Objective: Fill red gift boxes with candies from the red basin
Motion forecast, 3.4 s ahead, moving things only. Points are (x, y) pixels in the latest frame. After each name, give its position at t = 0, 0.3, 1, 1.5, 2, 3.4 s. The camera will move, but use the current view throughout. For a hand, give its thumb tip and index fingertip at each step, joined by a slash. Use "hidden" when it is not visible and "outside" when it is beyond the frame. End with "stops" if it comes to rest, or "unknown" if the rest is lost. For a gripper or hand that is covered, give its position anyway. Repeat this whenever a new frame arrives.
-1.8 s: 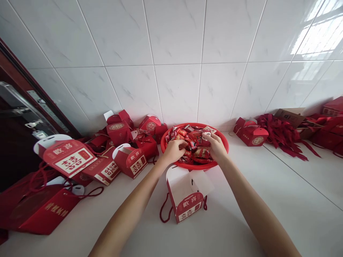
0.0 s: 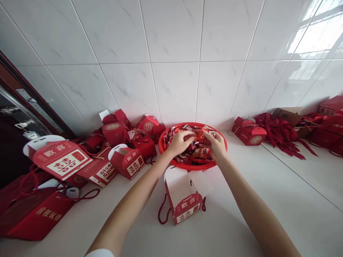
handful of red wrapped candies: (205, 136) (206, 136) (206, 136) (207, 137) (202, 138) (194, 155)
left hand: (194, 138)/(196, 136) (187, 151)/(188, 151) (187, 150)/(189, 146) (186, 147)/(190, 142) (176, 156)/(182, 154) (187, 160)/(186, 161)
right hand: (203, 130)/(204, 131) (203, 130)/(204, 131) (203, 130)/(204, 131) (203, 130)/(204, 132) (196, 133)/(197, 135) (186, 162)/(187, 160)

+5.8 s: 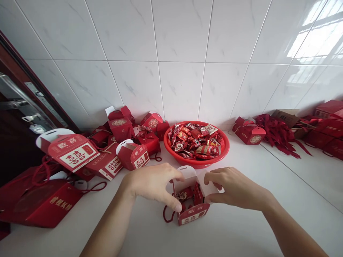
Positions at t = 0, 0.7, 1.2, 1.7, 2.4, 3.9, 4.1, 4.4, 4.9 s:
red gift box with cord handles: (191, 200) (189, 197) (191, 196) (191, 196) (188, 187) (196, 195) (201, 198) (202, 194) (213, 180)
right hand: (206, 195)/(209, 193) (194, 203)/(203, 200) (207, 188)/(210, 190) (202, 198)/(209, 193) (204, 176)/(208, 187) (190, 167)/(194, 173) (191, 165)/(195, 172) (201, 163)/(209, 167) (209, 153)/(220, 158)

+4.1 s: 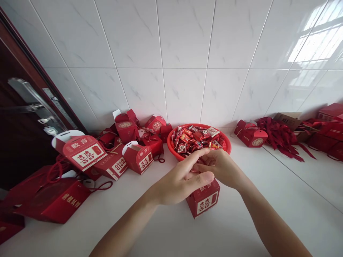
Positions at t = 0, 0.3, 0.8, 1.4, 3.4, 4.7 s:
red gift box with cord handles: (203, 196) (204, 193) (215, 180) (242, 174) (262, 145) (265, 146)
left hand: (213, 174)/(211, 149) (210, 180)/(206, 148) (212, 170)/(208, 166) (213, 181)/(209, 166) (194, 191)/(192, 198) (140, 147)/(136, 156)
right hand: (193, 166)/(197, 172) (203, 163)/(210, 167) (210, 153)/(221, 158) (245, 136)/(251, 139) (257, 127)/(256, 128) (186, 211)/(184, 216)

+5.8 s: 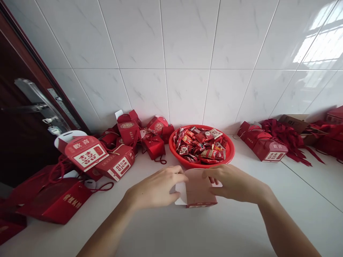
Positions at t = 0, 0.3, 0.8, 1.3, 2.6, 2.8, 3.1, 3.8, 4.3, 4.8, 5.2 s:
red gift box with white flaps: (199, 189) (197, 191) (192, 194) (192, 193) (190, 180) stops
handful of red wrapped candies: hidden hidden hidden hidden (205, 148) (206, 146) (206, 146) (207, 137) (209, 136) stops
left hand: (176, 193)/(189, 187) (171, 199)/(188, 185) (171, 198)/(184, 175) (177, 193)/(185, 172) (198, 149)/(196, 141) (195, 150)/(195, 142) (193, 143)/(198, 141) (192, 139)/(197, 138) (194, 150)/(199, 146) (198, 155)/(200, 150) (195, 144)/(198, 146)

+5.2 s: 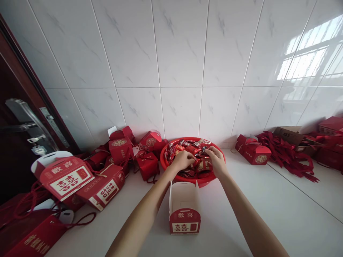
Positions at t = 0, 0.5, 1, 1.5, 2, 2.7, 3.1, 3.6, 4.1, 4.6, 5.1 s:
handful of red wrapped candies: (206, 151) (205, 152) (203, 151) (207, 152) (208, 149) (211, 150) (211, 150) (206, 152) (207, 153) (204, 151) (214, 148)
left hand: (192, 161)/(195, 163) (188, 153)/(193, 148) (193, 152)/(195, 147) (195, 171)/(200, 166) (197, 173)/(199, 170) (194, 149)/(193, 144) (193, 147)/(191, 146) (195, 147)/(197, 147) (194, 152)/(196, 145) (196, 154)/(195, 146) (201, 168)/(204, 168)
right hand: (203, 148)/(203, 150) (202, 148)/(201, 149) (201, 149)/(200, 150) (204, 149)/(205, 151) (207, 148)/(209, 151) (209, 147)/(210, 150) (207, 147)/(208, 149) (201, 149)/(201, 149) (204, 148)/(202, 148) (203, 149)/(202, 149) (213, 145)/(217, 149)

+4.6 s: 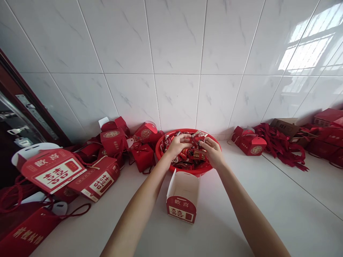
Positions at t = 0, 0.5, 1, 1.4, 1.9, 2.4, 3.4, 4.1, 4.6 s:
handful of red wrapped candies: (200, 143) (211, 139) (211, 140) (210, 140) (210, 141) (203, 143) (187, 155) (187, 169) (190, 174)
left hand: (192, 146)/(192, 137) (197, 159)/(200, 160) (195, 161)/(201, 153) (197, 164)/(201, 164) (194, 154)/(198, 149) (185, 152)/(187, 147) (186, 162)/(187, 151) (182, 173)/(188, 162) (180, 176)/(183, 173)
right hand: (200, 141)/(199, 140) (210, 136)/(214, 140) (211, 136)/(215, 141) (210, 137)/(213, 141) (209, 137)/(212, 141) (205, 141)/(205, 141) (193, 156)/(192, 156) (192, 175)/(189, 179) (190, 179)/(186, 179)

